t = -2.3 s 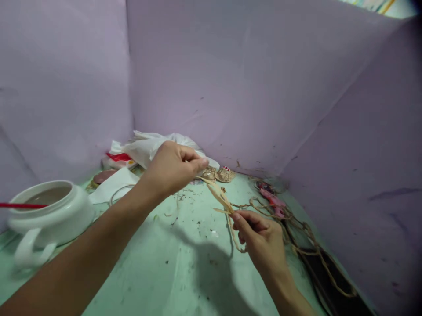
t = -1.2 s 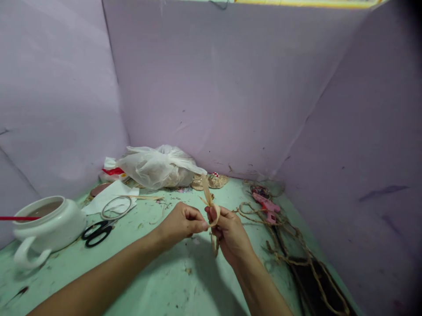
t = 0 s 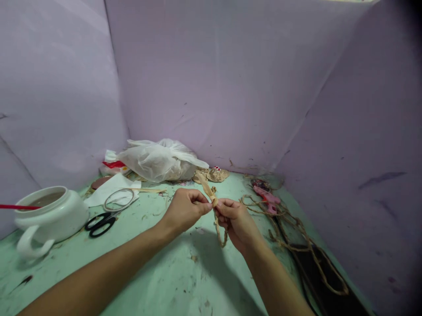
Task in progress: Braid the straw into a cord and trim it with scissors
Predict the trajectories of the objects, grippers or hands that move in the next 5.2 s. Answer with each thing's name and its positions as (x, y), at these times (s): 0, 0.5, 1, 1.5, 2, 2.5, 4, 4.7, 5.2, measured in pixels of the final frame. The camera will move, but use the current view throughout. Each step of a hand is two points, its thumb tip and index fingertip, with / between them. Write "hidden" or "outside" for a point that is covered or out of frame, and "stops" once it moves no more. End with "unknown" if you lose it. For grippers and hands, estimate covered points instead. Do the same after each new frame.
left hand: (212, 204)/(208, 210) (209, 203)/(206, 198) (207, 205)/(208, 209) (204, 192)/(209, 191) (208, 207)/(208, 212) (207, 214)/(204, 215) (200, 199)/(202, 201) (205, 195)/(201, 197) (193, 194)/(197, 192)
right hand: (215, 204)/(215, 208) (211, 205)/(210, 208) (209, 206)/(208, 191) (212, 205)/(213, 206) (206, 207)/(209, 212) (203, 210)/(207, 213) (207, 206)/(207, 213) (211, 211)/(208, 213) (214, 208)/(211, 206)

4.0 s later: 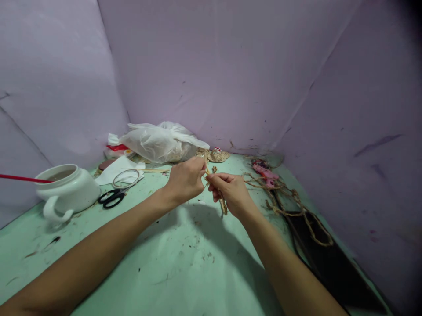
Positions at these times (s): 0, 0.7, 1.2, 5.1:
left hand: (201, 171)/(203, 173) (205, 166)/(201, 167) (194, 166)/(198, 164) (219, 160)/(215, 159)
right hand: (208, 176)/(208, 182) (211, 179)/(209, 182) (214, 177)/(211, 177) (233, 175)/(226, 180)

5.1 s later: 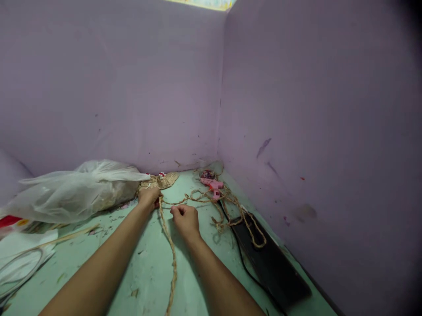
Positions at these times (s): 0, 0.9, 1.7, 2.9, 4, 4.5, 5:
braided straw cord: (162, 211) (110, 217) (77, 208) (145, 237) (143, 244) (148, 248) (151, 253)
left hand: (164, 189)/(161, 188) (108, 184)/(107, 182) (64, 177)/(58, 177) (145, 245)/(144, 238) (131, 237)/(135, 240) (142, 244)/(146, 246) (142, 245)/(146, 247)
right hand: (174, 207)/(169, 214) (202, 196)/(206, 193) (179, 175)/(183, 178) (147, 240)/(150, 224) (151, 236)/(154, 231) (150, 239)/(150, 240) (148, 243)/(153, 248)

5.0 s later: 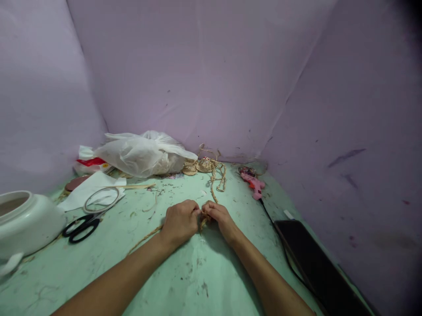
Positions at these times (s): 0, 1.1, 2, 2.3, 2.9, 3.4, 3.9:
braided straw cord: (204, 219) (202, 211) (202, 210) (202, 210) (202, 202) (201, 207) (195, 197)
left hand: (196, 210)/(197, 214) (190, 206)/(190, 210) (190, 205)/(190, 211) (190, 206)/(190, 210) (193, 199)/(191, 204) (193, 203)/(193, 208) (174, 185)/(173, 194)
right hand: (204, 211)/(207, 216) (256, 194)/(258, 192) (259, 199)/(258, 198) (252, 195)/(255, 194) (206, 196)/(200, 194) (206, 214)/(200, 211) (210, 204)/(205, 204)

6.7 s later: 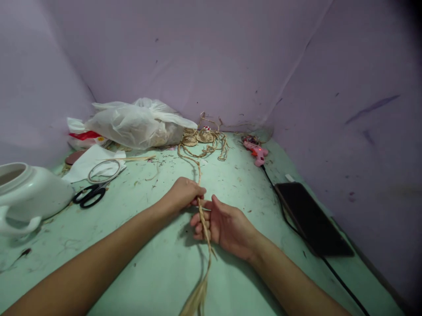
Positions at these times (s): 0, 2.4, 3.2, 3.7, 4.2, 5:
braided straw cord: (201, 209) (217, 173) (213, 175) (210, 177) (217, 172) (220, 172)
black-handled scissors: (94, 192) (100, 190) (150, 129) (187, 196) (203, 197) (200, 198)
left hand: (207, 191)/(198, 200) (91, 196)/(93, 197) (150, 144)/(149, 135) (200, 195)/(198, 189) (195, 209)/(206, 189) (193, 211)/(200, 188)
right hand: (212, 197)/(197, 208) (223, 198)/(219, 194) unknown

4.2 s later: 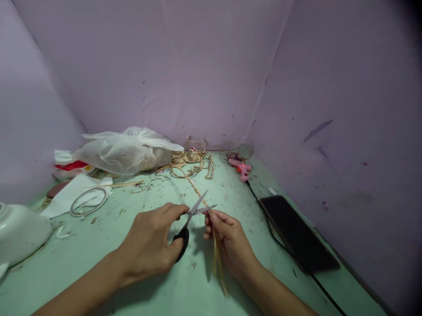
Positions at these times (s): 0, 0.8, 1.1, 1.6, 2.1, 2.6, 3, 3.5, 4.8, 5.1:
black-handled scissors: (187, 221) (185, 222) (185, 223) (185, 224) (185, 222) (186, 226) (158, 217) (148, 230) (157, 213) (160, 218)
left hand: (178, 235)/(190, 212) (177, 238)/(185, 211) (174, 241)/(183, 214) (174, 242)/(184, 215) (163, 243)/(183, 214) (165, 247)/(186, 219) (141, 239)/(153, 234) outside (132, 237)/(150, 223) (150, 228)/(163, 210)
right hand: (208, 217)/(203, 213) (210, 216)/(208, 207) (208, 220)/(206, 209) (207, 222)/(208, 212) (207, 223)/(208, 214) (209, 222)/(210, 213) (209, 222)/(211, 212) (207, 230)/(212, 216) (204, 211)/(198, 208) (203, 211)/(197, 206)

